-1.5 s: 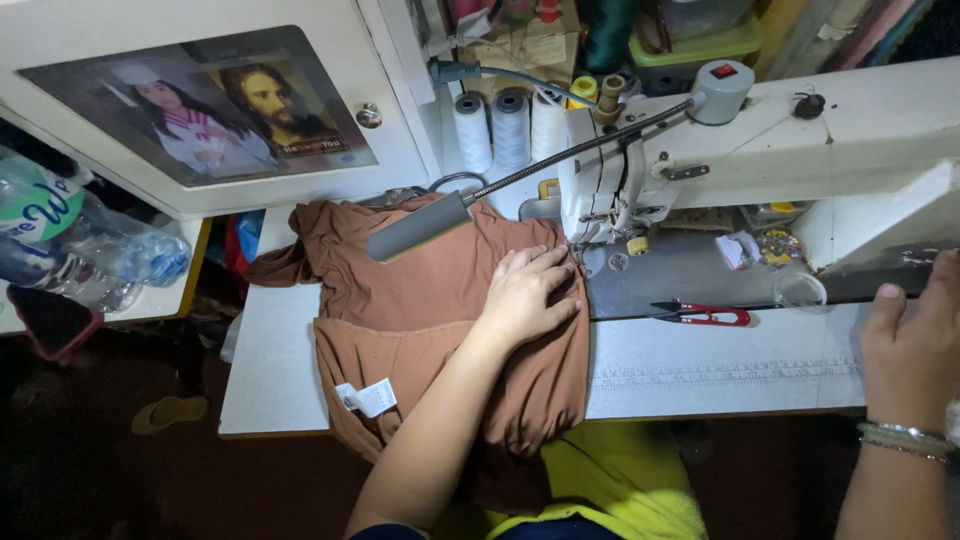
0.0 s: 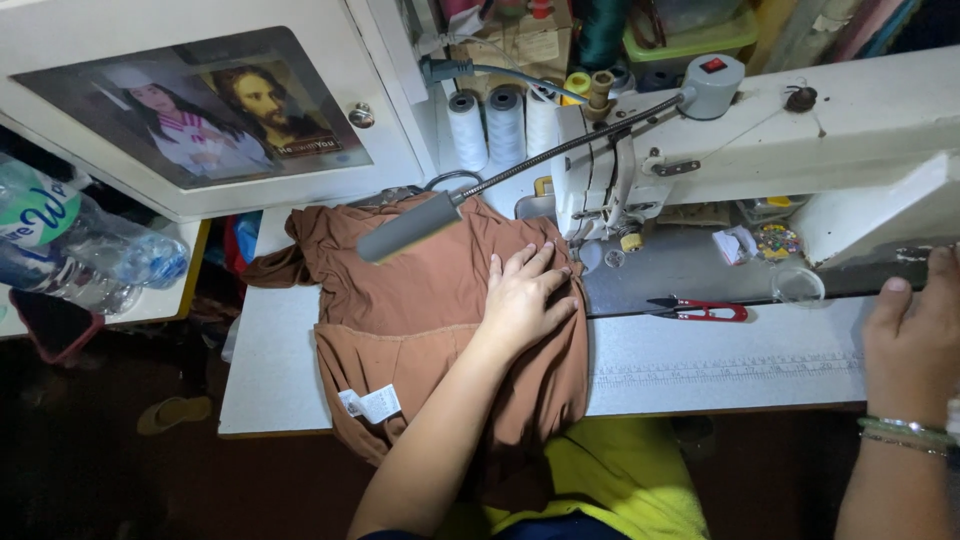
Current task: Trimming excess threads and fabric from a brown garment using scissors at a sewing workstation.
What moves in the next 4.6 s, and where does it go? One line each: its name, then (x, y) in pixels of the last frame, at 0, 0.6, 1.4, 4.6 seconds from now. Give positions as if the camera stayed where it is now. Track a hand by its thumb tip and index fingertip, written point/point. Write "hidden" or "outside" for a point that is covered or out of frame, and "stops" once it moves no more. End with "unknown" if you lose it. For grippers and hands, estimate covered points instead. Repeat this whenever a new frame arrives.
brown garment: (442, 327) (443, 325) (442, 324) (424, 318)
left hand: (575, 302)/(565, 272) (572, 282)/(562, 260) (572, 294)/(562, 270) (549, 307)/(539, 310)
right hand: (905, 285)/(943, 250) (904, 286)/(948, 250) (904, 284)/(948, 249) (861, 313)/(866, 280)

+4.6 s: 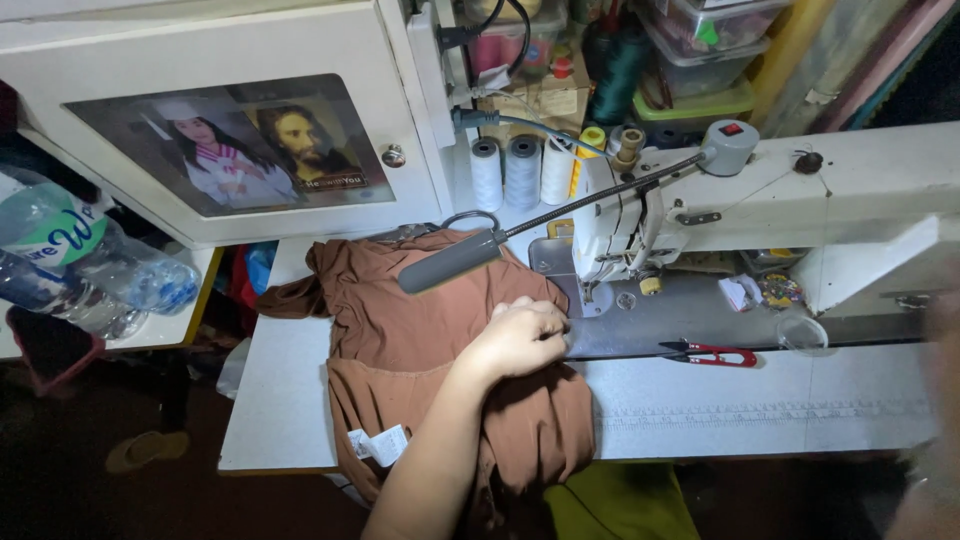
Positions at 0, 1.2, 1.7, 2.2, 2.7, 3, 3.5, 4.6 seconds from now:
brown garment: (442, 353) (440, 356) (442, 355) (442, 358) (438, 360) (445, 357) (445, 361) (434, 391)
red thread snips: (714, 355) (813, 445) (617, 355) (596, 326) (683, 318) (713, 314) stops
left hand: (567, 345)/(556, 348) (531, 351)/(589, 295) (557, 356)/(587, 288) (560, 360)/(589, 286) (562, 353)/(564, 335) (537, 293)/(542, 281) (526, 285)/(526, 269) (552, 417)/(542, 401)
right hand: (877, 360)/(880, 328) (811, 471)/(820, 458) (609, 358)/(607, 359) (590, 334)/(590, 356) (659, 319)/(673, 307) (598, 303)/(607, 291) (588, 293)/(597, 307) (584, 415)/(580, 397)

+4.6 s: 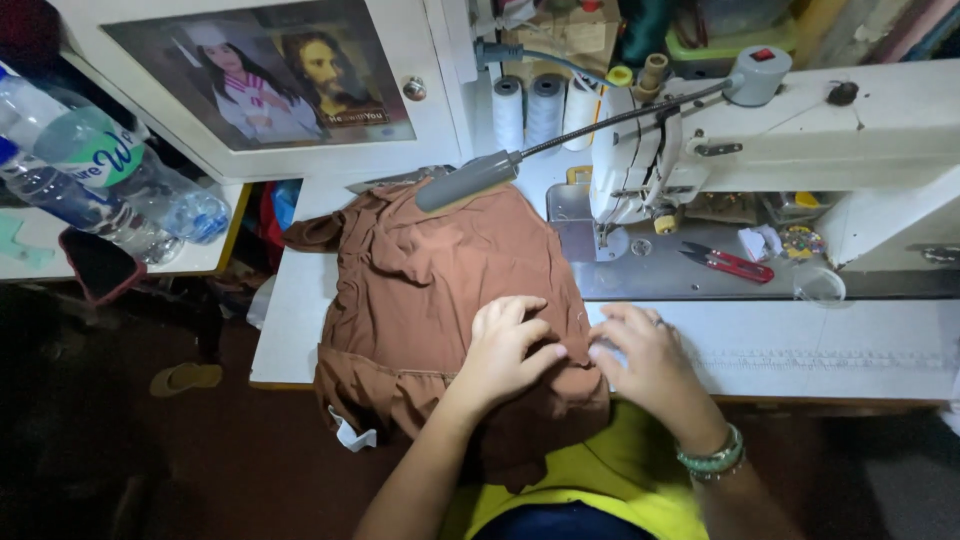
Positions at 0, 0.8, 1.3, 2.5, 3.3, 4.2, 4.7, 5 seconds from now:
red thread snips: (732, 264) (732, 264) (732, 264) (732, 264) (720, 283) (590, 282) (587, 282) (613, 297)
left hand: (563, 352)/(554, 338) (555, 353)/(558, 336) (550, 321)/(548, 304) (542, 262)/(546, 240) (547, 267)/(530, 251) (558, 287)/(580, 255) stops
right hand: (595, 353)/(591, 335) (702, 292)/(699, 299) outside unknown

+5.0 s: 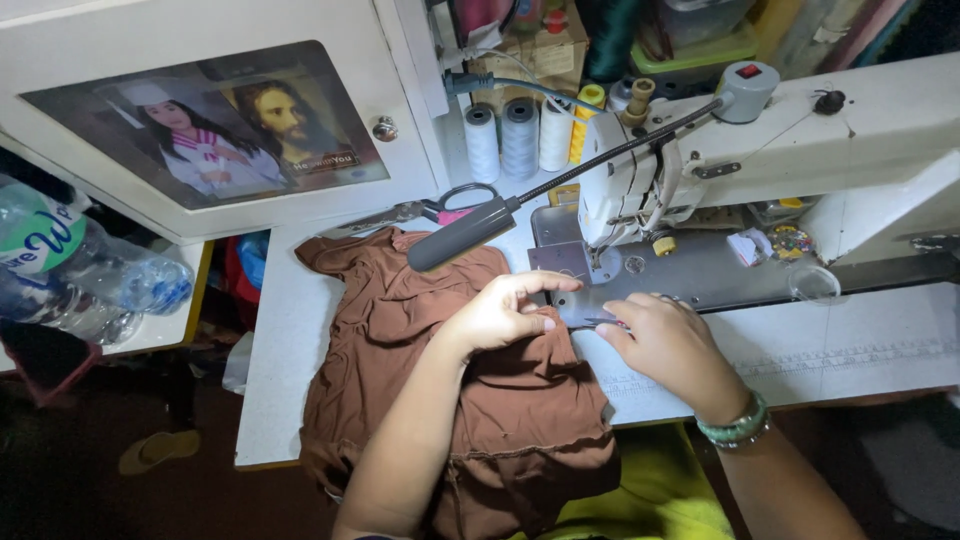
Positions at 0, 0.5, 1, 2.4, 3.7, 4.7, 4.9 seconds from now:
brown garment: (453, 382) (459, 388) (452, 361) (459, 383) (452, 382) (441, 389) (433, 396)
red thread snips: (609, 321) (639, 333) stops
left hand: (557, 326)/(577, 287) (557, 335)/(579, 308) (554, 330)/(573, 305) (539, 291)/(546, 278) (502, 249)/(503, 248) (425, 225)/(428, 219) (430, 227)/(421, 229)
right hand: (603, 324)/(604, 311) (577, 300)/(573, 295) (843, 279)/(841, 283) (891, 309)/(901, 279) (560, 370)/(544, 351) (561, 375)/(560, 363) (545, 396)/(538, 398)

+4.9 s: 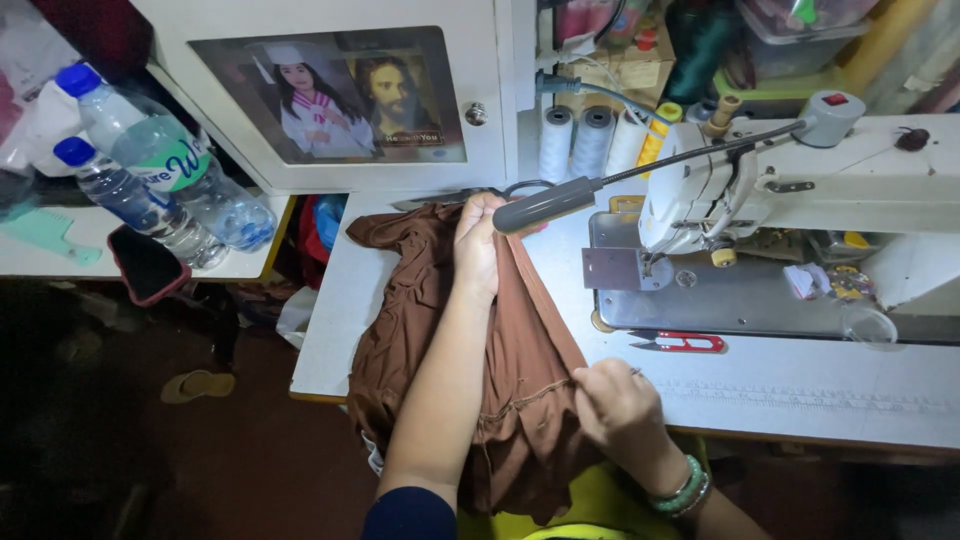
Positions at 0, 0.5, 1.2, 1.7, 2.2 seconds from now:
brown garment: (483, 360) (480, 358) (473, 363) (486, 387) (541, 418)
left hand: (504, 207)/(496, 208) (496, 206)/(495, 207) (430, 272)/(438, 270) (373, 406)/(344, 388) (430, 439)/(416, 441)
right hand: (589, 380)/(583, 379) (555, 386)/(554, 381) (547, 424)/(554, 378) (591, 474)/(604, 472) (648, 497)/(648, 499)

